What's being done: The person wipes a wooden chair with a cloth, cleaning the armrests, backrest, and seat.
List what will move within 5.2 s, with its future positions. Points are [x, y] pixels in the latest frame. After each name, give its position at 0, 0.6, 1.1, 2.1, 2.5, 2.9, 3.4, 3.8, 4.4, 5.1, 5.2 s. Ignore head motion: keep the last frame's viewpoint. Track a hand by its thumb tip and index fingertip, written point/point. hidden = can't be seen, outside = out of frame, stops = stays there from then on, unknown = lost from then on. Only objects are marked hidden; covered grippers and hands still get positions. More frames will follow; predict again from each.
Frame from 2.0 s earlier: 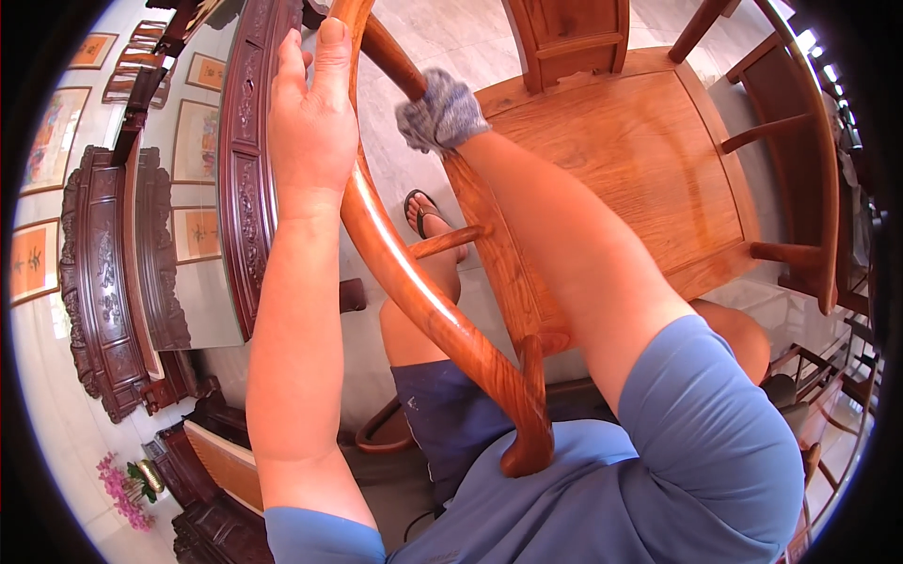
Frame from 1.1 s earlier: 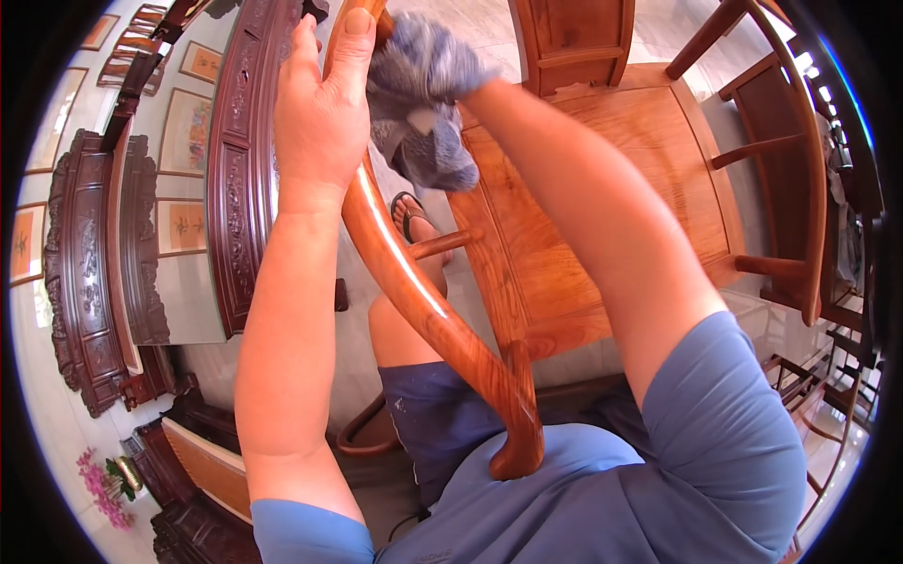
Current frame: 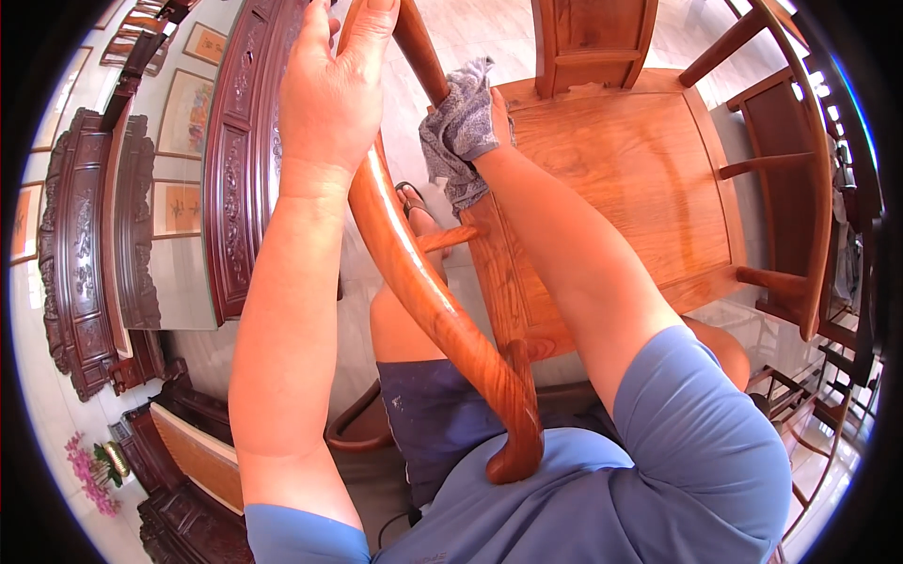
grey striped cloth: [459, 130] [439, 63] [475, 117] outside outside outside [400, 64] [397, 64] outside outside outside
left hand: outside outside [418, 7]/outside outside unknown
right hand: [451, 103]/[465, 88] [390, 22]/[395, 9] [451, 114]/[460, 93] outside outside [422, 36]/[385, 22] [407, 104]/[387, 86] [392, 105]/[379, 93] outside outside outside

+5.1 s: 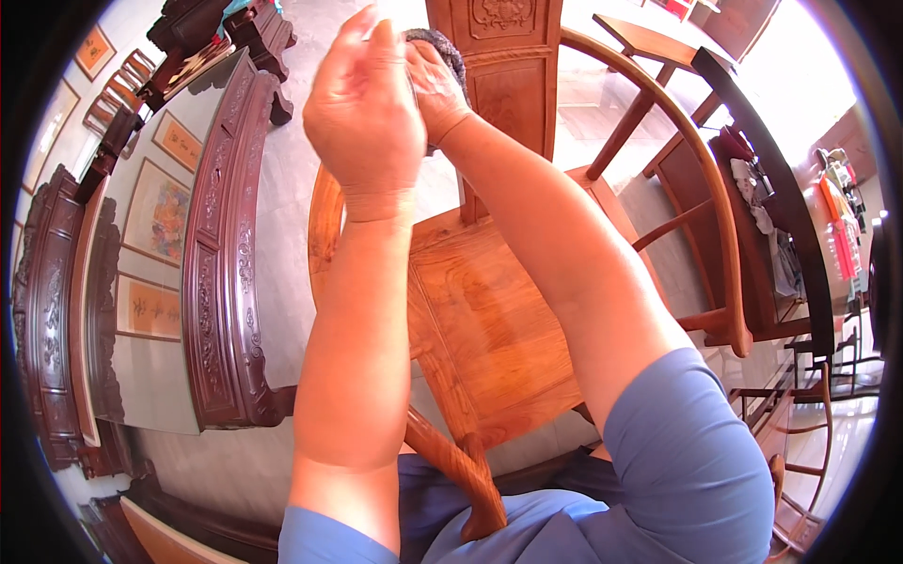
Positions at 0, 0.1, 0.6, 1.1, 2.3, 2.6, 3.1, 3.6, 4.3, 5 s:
grey striped cloth: [439, 68] [426, 77] [551, 104] [672, 163] [592, 18] [463, 22] [462, 24] [463, 35] [469, 27] [457, 24]
left hand: [403, 23]/[382, 11] [409, 29]/[370, 26] [452, 94]/[386, 63] [413, 91]/[361, 61] [440, 106]/[368, 72] [435, 105]/[363, 73] [440, 104]/[367, 76] [444, 104]/[374, 77] [451, 104]/[380, 75] [444, 107]/[372, 78]
right hand: [386, 91]/[382, 75] [398, 96]/[389, 68] [556, 91]/[561, 50] [677, 142]/[700, 119] outside outside outside outside outside outside

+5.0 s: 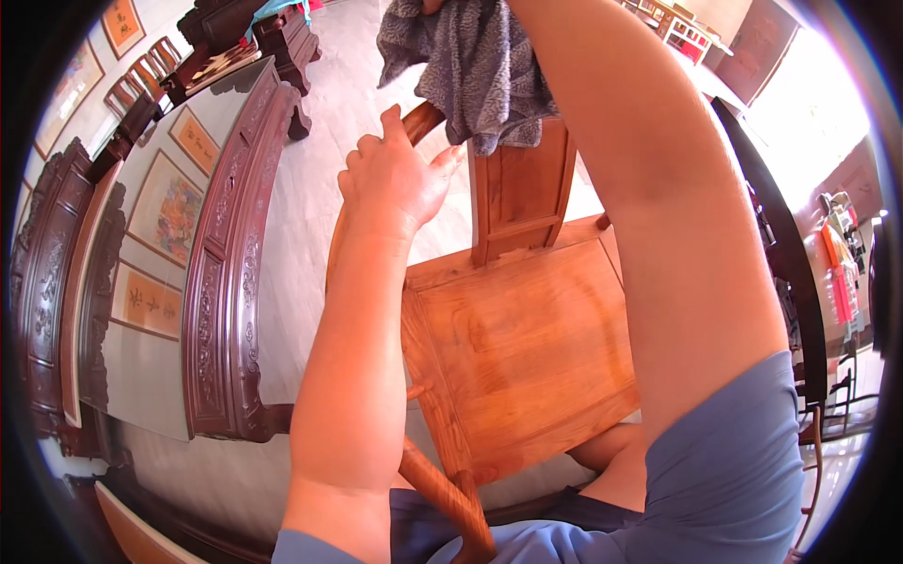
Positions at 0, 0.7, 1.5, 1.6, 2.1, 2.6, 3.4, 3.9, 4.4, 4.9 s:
grey striped cloth: [473, 68] [485, 86] [471, 85] [462, 76] [569, 89] [485, 111] [469, 83] [458, 84] [469, 86] [470, 94]
right hand: outside outside outside outside outside outside outside outside outside [453, 13]/outside

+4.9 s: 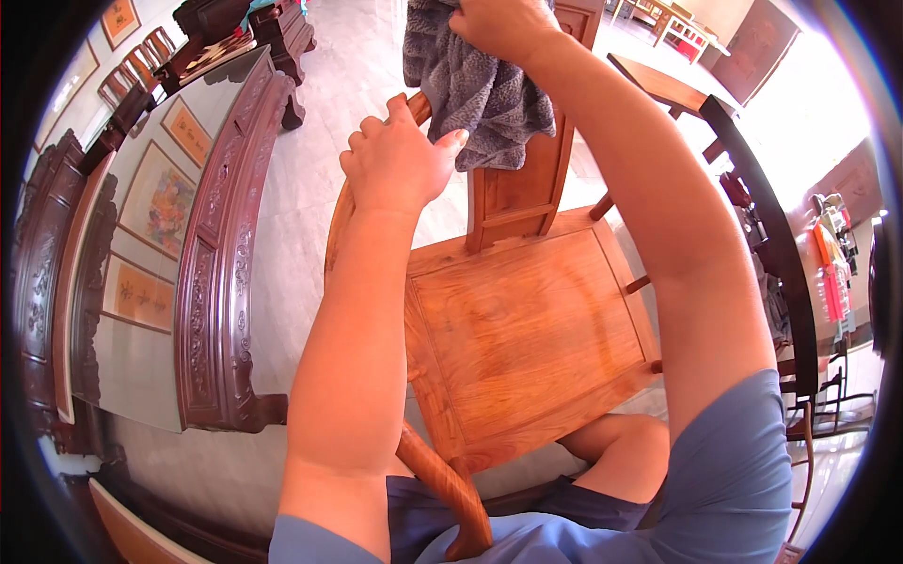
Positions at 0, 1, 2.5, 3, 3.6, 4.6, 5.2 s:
grey striped cloth: [477, 82] [491, 74] [512, 86] [499, 93] [487, 106] [481, 94] [481, 82]
right hand: [464, 2]/outside outside outside outside outside outside outside

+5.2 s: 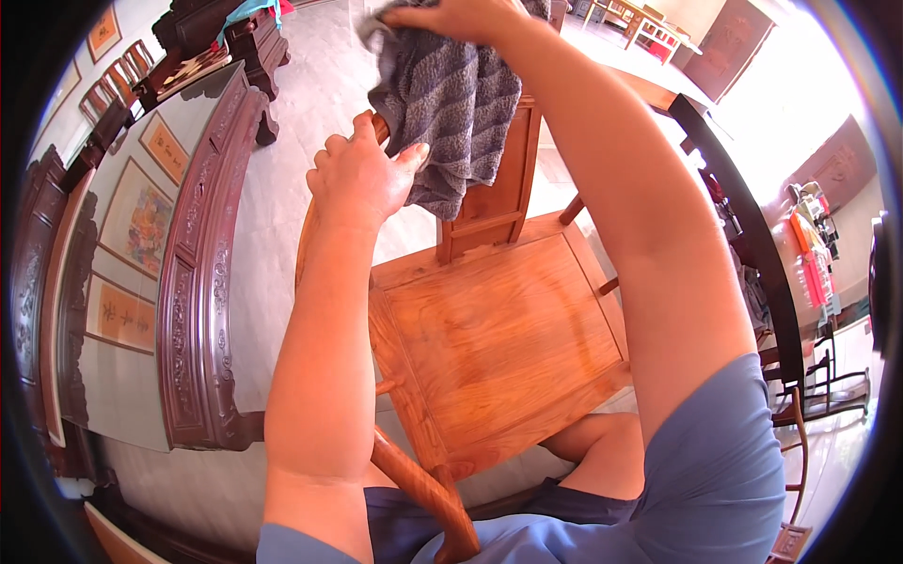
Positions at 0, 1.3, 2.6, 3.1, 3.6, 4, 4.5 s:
grey striped cloth: [449, 96] [506, 138] [468, 201] [458, 126] [464, 141] [470, 152] [487, 161]
left hand: [422, 148]/[363, 117] [427, 149]/[368, 111] [418, 106]/[355, 110] [415, 113]/[360, 110] [422, 119]/[361, 114] [420, 125]/[358, 110] [428, 137]/[362, 111]
right hand: [400, 14]/outside [448, 116]/[481, 86] [455, 198]/[466, 171] [426, 64]/[456, 38] [438, 78]/[461, 40] [506, 69]/[538, 54] [474, 84]/[504, 57]

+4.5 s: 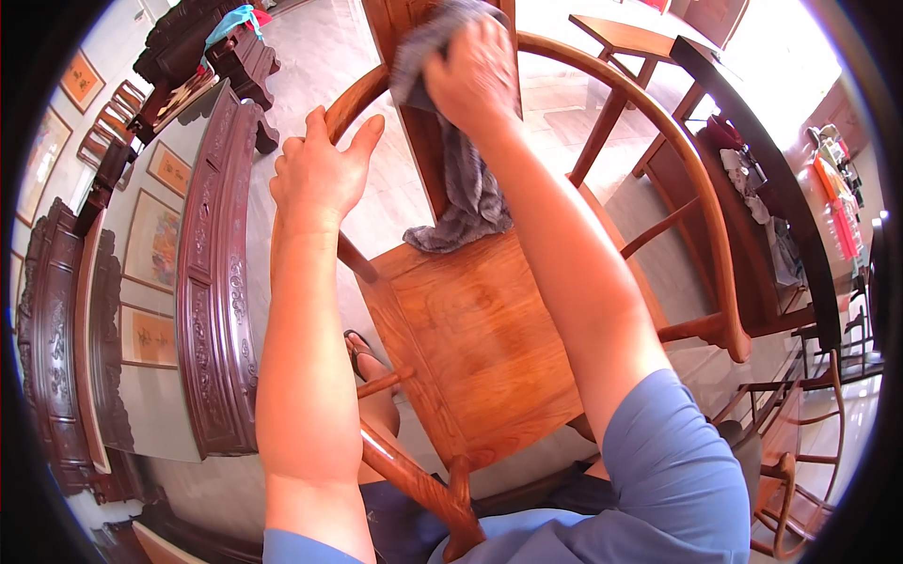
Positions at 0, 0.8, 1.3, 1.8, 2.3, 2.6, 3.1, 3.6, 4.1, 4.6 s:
grey striped cloth: [454, 134] [419, 134] [449, 156] [435, 157] [433, 164] [446, 146] [459, 186] [470, 197] [478, 147] [477, 198]
left hand: [382, 123]/[316, 111] [377, 123]/[319, 108] [387, 123]/[323, 109] [383, 129]/[320, 109] [373, 93]/[323, 105] [367, 98]/[324, 106] [367, 99]/[321, 109] [365, 99]/[319, 112] [358, 100]/[322, 108] [366, 101]/[314, 110]
right hand: [421, 57]/[449, 22] [413, 19]/outside [434, 82]/[467, 52] [429, 109]/[453, 76] [422, 116]/[433, 79] [409, 24]/outside [449, 155]/[472, 113] [452, 183]/[483, 147] [466, 88]/[502, 55] [472, 169]/[504, 136]

